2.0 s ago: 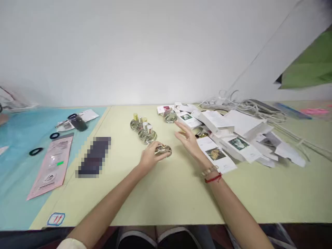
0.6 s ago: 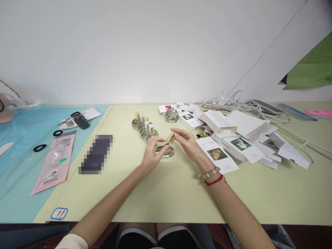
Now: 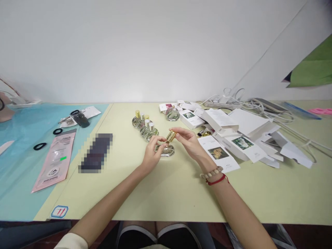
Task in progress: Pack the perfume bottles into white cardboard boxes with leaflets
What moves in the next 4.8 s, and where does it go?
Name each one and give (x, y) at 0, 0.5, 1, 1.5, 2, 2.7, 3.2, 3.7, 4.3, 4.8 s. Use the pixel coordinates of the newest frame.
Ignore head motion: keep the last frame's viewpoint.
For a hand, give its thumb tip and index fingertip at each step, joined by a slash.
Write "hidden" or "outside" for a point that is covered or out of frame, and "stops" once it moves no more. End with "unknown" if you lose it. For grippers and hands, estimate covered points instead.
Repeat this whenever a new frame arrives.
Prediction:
amber glass perfume bottle: (166, 150) (166, 150) (166, 150) (164, 149) (156, 142) (147, 133) stops
gold bottle cap: (171, 136) (170, 136) (169, 138) (167, 142) (158, 136) (148, 128) stops
green glass perfume bottle: (173, 116) (173, 116) (173, 116) (173, 116) (173, 116) (173, 115) (168, 135) (170, 145) stops
left hand: (165, 144)/(166, 142) (165, 144)/(167, 142) (169, 146)/(167, 142) (173, 153)/(165, 141) (162, 144)/(155, 134) (152, 136)/(140, 126) (157, 146)/(158, 142) (162, 149)/(161, 142) (166, 150)/(164, 140) (163, 149)/(167, 140)
right hand: (175, 136)/(172, 130) (175, 135)/(171, 131) (174, 137)/(170, 133) (167, 147)/(168, 145) (168, 143)/(163, 138) (170, 120)/(180, 112) (168, 141)/(170, 135) (185, 144)/(174, 140) (196, 142)/(190, 138) (181, 131)/(176, 129)

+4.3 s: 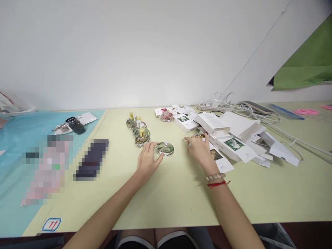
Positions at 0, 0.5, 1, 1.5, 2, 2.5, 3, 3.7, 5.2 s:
green glass perfume bottle: (165, 149) (165, 149) (165, 149) (165, 150) (165, 149) (164, 147) (161, 146) (161, 147) (148, 144)
left hand: (161, 153)/(159, 144) (159, 153)/(162, 144) (159, 153)/(162, 144) (159, 153)/(162, 144) (159, 152)/(162, 144) (157, 152)/(160, 143) (155, 152)/(156, 140) (155, 152)/(156, 141) (149, 149)/(145, 137)
right hand: (190, 145)/(185, 141) (175, 135)/(170, 133) (167, 144)/(164, 141) (165, 144)/(165, 139) (164, 145)/(166, 134) (163, 154)/(163, 143) (165, 155)/(163, 143) (180, 142)/(182, 134) (165, 136)/(168, 127)

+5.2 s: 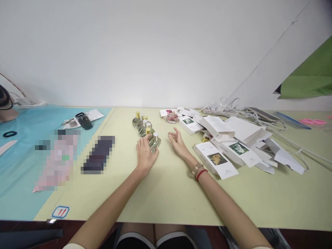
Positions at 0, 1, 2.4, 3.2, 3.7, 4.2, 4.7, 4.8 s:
pink glass perfume bottle: (172, 118) (167, 140) (168, 149) stops
left hand: (155, 148)/(151, 136) (160, 149)/(160, 140) (166, 154)/(166, 149) (167, 152)/(167, 145) stops
right hand: (170, 137)/(173, 128) (169, 146)/(168, 140) (177, 142)/(175, 143) (169, 146)/(167, 142) (170, 145)/(166, 141) (171, 146)/(167, 133) stops

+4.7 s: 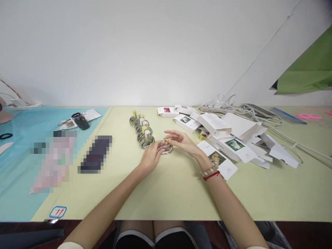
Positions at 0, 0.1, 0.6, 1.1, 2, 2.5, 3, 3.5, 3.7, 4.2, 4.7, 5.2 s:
gold bottle cap: hidden hidden hidden hidden hidden hidden hidden hidden hidden (178, 131) (168, 137) (168, 138)
right hand: (169, 142)/(164, 132) (169, 143)/(164, 131) (167, 143)/(164, 139) (167, 144)/(164, 140) (164, 143)/(162, 140) (167, 143)/(164, 134) (168, 144)/(166, 138) (191, 133)/(190, 130) (187, 139)/(193, 137) (179, 129)/(176, 125) (172, 133)/(167, 127) (170, 134)/(167, 128)

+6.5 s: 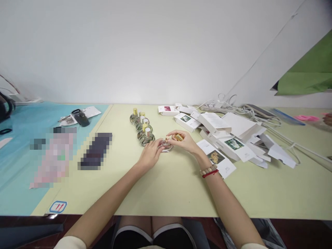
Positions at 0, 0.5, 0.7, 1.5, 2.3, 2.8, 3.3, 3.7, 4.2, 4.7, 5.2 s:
pink glass perfume bottle: (166, 145) (166, 145) (166, 145) (165, 146) (155, 139) (146, 129) (141, 129) stops
gold bottle cap: (178, 138) (182, 131) (177, 128) (168, 140) (156, 133) (146, 123) (141, 121) stops
plain white cardboard box sleeve: hidden hidden hidden hidden hidden hidden hidden hidden (233, 123) (159, 141) (153, 138)
left hand: (163, 148)/(164, 141) (163, 148)/(165, 140) (163, 147)/(165, 140) (164, 149)/(161, 138) (157, 139)/(143, 123) (149, 129)/(135, 118) (159, 147)/(164, 143) (159, 148)/(164, 149) (165, 150)/(163, 136) (164, 146)/(159, 136) (150, 131)/(149, 131)
right hand: (169, 142)/(167, 137) (176, 131)/(170, 127) (181, 125)/(174, 119) (164, 143)/(163, 139) (160, 143)/(160, 132) (162, 144)/(161, 133) (188, 128)/(188, 116) (246, 127)/(289, 126) (223, 125)/(231, 118) (166, 140)/(166, 132) (168, 133)/(166, 134)

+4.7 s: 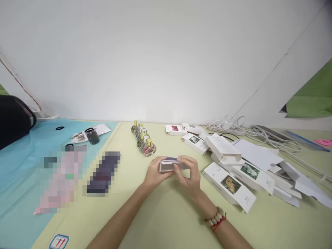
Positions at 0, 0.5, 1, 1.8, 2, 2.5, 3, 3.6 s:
plain white cardboard box sleeve: (170, 166) (162, 162) (176, 181) (168, 172) (168, 171) (165, 165) (162, 165) (154, 166)
white folded paper leaflet: (174, 160) (178, 160) (185, 159) (269, 146) (224, 141) stops
left hand: (174, 172)/(169, 160) (160, 155)/(158, 153) (165, 162)/(170, 167) (157, 158)/(165, 160) (159, 158)/(164, 160) (161, 161)/(159, 153) (176, 176)/(158, 156) (152, 162)/(162, 158)
right hand: (177, 167)/(178, 158) (179, 158)/(176, 158) (187, 157)/(184, 156) (257, 151)/(267, 148) (264, 154)/(248, 146) (172, 175)/(172, 156) (166, 180)/(165, 164) (173, 181)/(169, 164)

